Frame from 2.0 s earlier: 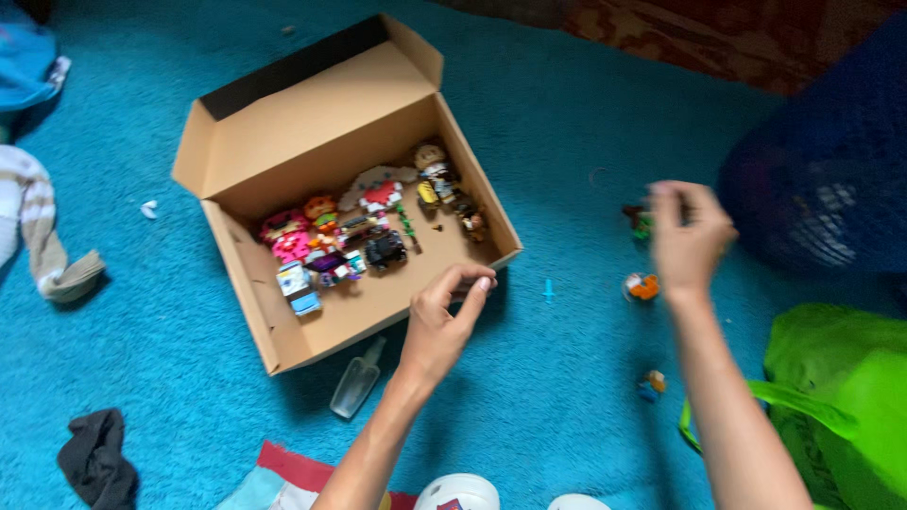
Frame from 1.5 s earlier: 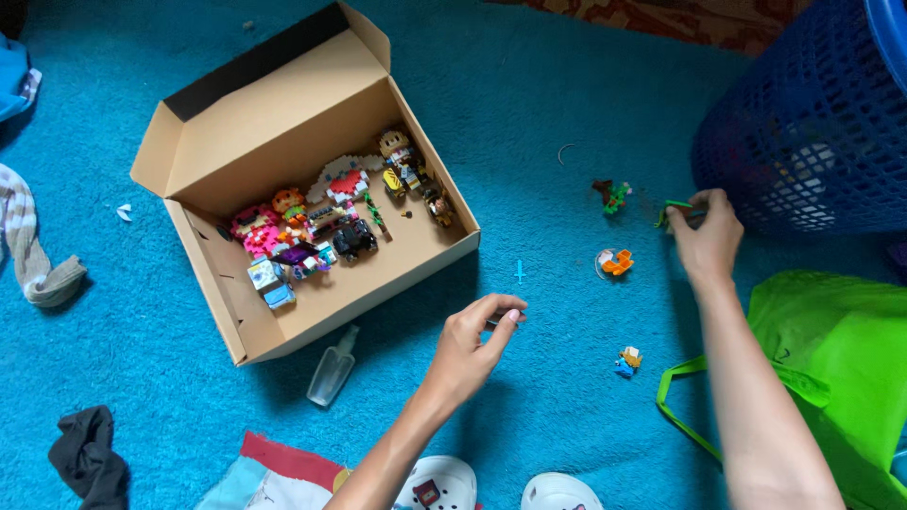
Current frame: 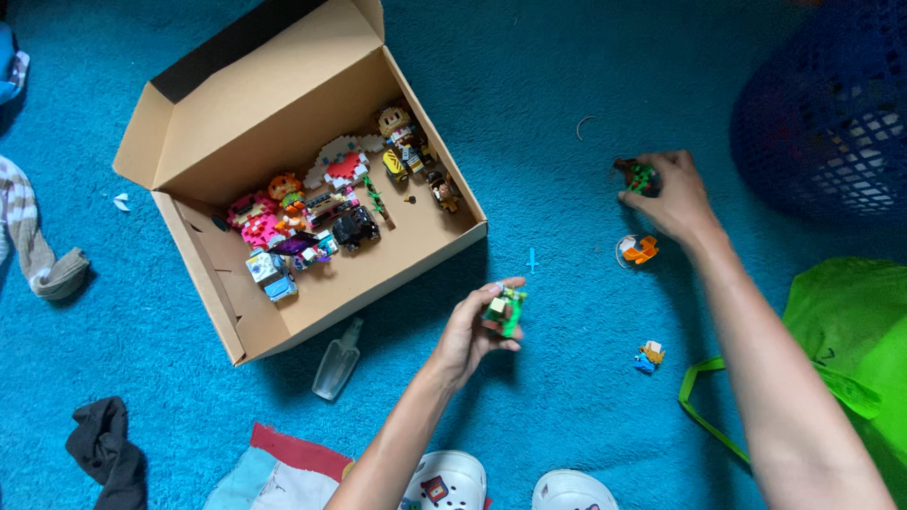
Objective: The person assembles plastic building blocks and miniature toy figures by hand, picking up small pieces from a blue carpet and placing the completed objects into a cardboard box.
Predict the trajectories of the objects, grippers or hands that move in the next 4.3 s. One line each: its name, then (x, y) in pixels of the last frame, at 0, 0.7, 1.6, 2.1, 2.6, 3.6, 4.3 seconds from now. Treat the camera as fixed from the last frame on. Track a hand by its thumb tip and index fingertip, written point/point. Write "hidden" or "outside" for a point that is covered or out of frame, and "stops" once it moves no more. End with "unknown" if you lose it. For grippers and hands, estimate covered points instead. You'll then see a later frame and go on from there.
green and brown building-block tree: (636, 176) (591, 283) hidden hidden hidden hidden hidden
left hand: (490, 287)/(520, 283) (472, 299)/(505, 301) unknown
right hand: (619, 197)/(641, 154) (620, 281)/(584, 252) unknown

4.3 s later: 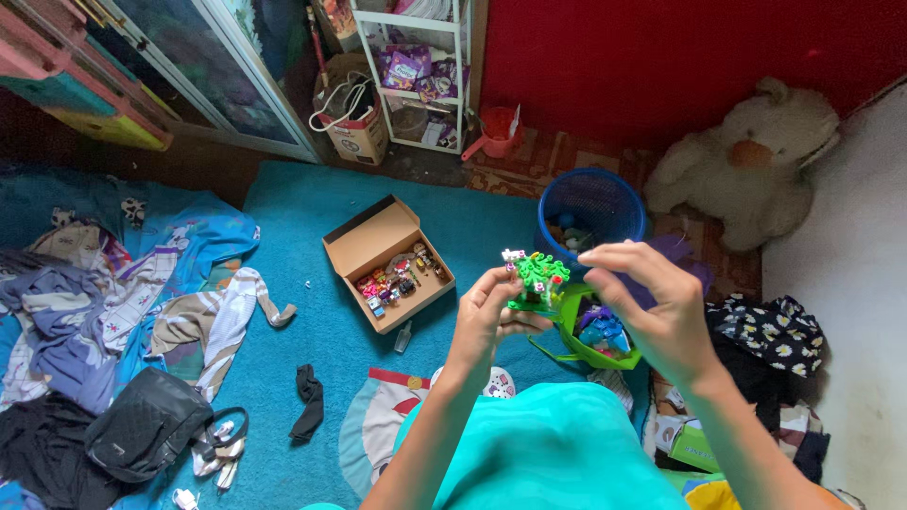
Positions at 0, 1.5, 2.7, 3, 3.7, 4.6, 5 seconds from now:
green and brown building-block tree: (539, 273) (540, 296) (445, 325) (445, 314) (445, 311) (436, 302) (429, 298)
left hand: (516, 281)/(527, 276) (518, 296)/(528, 292) (419, 319)/(426, 314) (424, 314)/(424, 301) (436, 311)/(435, 301) (425, 307)/(424, 300) (444, 284)/(446, 282)
right hand: (589, 281)/(585, 255) (624, 259)/(611, 261) (445, 326)/(442, 300) (445, 314)/(440, 291) (452, 303)/(448, 292) (443, 290)/(441, 289) (491, 269)/(486, 265)

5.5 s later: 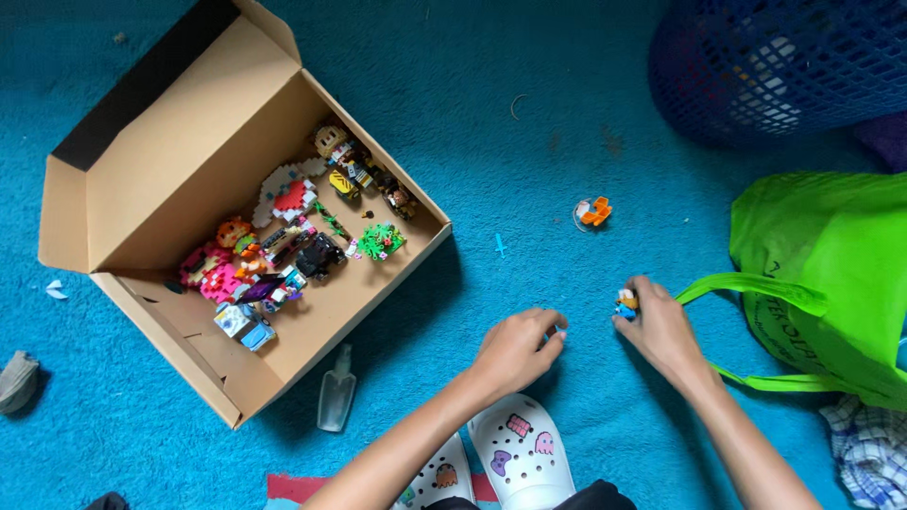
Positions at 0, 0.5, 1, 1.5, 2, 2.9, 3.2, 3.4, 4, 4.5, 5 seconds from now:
blue and orange minifigure: (626, 303) (504, 264) (486, 265) (491, 259) (483, 260) (468, 251) (467, 246) (462, 242) (463, 245) (461, 251) (452, 257)
tiny light-blue toy sword: (500, 245) (500, 245) (506, 243) (513, 241) (522, 238) (485, 244) (479, 247) (469, 245) (466, 246) (462, 252) (454, 257)
left hand: (562, 334)/(563, 326) (497, 265)/(503, 254) (487, 271)/(486, 250) (488, 267)/(480, 248) (484, 267)/(479, 247) (467, 260)/(458, 256) (460, 258)/(457, 246) (459, 255)/(457, 247) (466, 263)/(463, 249) (463, 262)/(459, 245) (463, 266)/(455, 244)
right hand: (612, 318)/(628, 289) (511, 284)/(505, 240) (491, 252)/(482, 230) (496, 266)/(493, 249) (535, 232)/(530, 214) (498, 242)/(493, 233) (494, 243)/(490, 232) (491, 246)/(489, 235) (486, 257)/(483, 242) (485, 255)/(481, 243) (484, 260)/(483, 251)

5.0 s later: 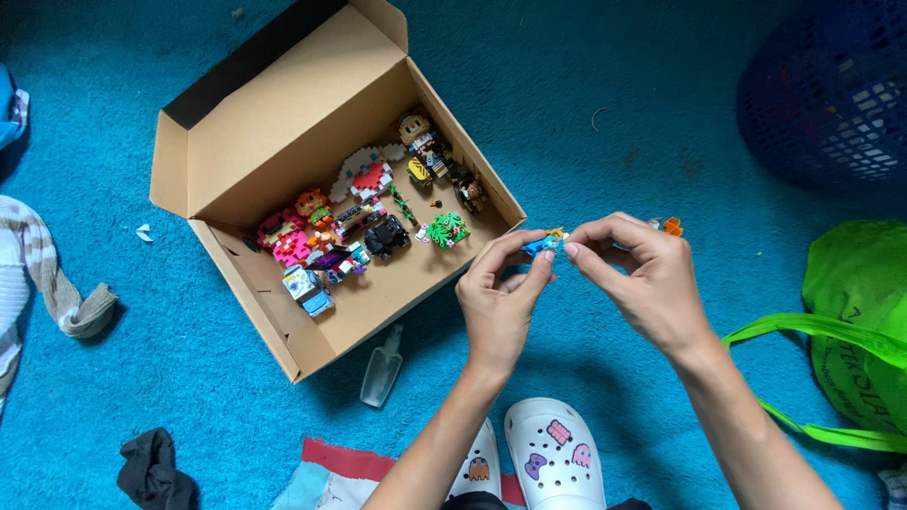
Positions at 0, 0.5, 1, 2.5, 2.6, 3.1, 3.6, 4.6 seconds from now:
blue and orange minifigure: (548, 242) (550, 244) (548, 244) (408, 252) (398, 253) (404, 271) (380, 261) (411, 258)
tiny light-blue toy sword: (540, 246) (545, 250) (547, 249) (397, 252) (388, 253) hidden hidden (398, 262)
left hand: (549, 256)/(544, 234) (550, 257)/(545, 236) (547, 259)/(535, 242) (389, 265)/(397, 248) (382, 269)/(389, 249) (359, 281)/(353, 262) (355, 264)/(356, 251) (538, 257)/(543, 257)
right hand: (571, 252)/(570, 245) (569, 250)/(572, 249) (564, 251)/(570, 250) (425, 246)/(422, 233) (414, 241)/(410, 232) (396, 256)/(398, 255) (386, 247)/(371, 240) (667, 230)/(669, 218)

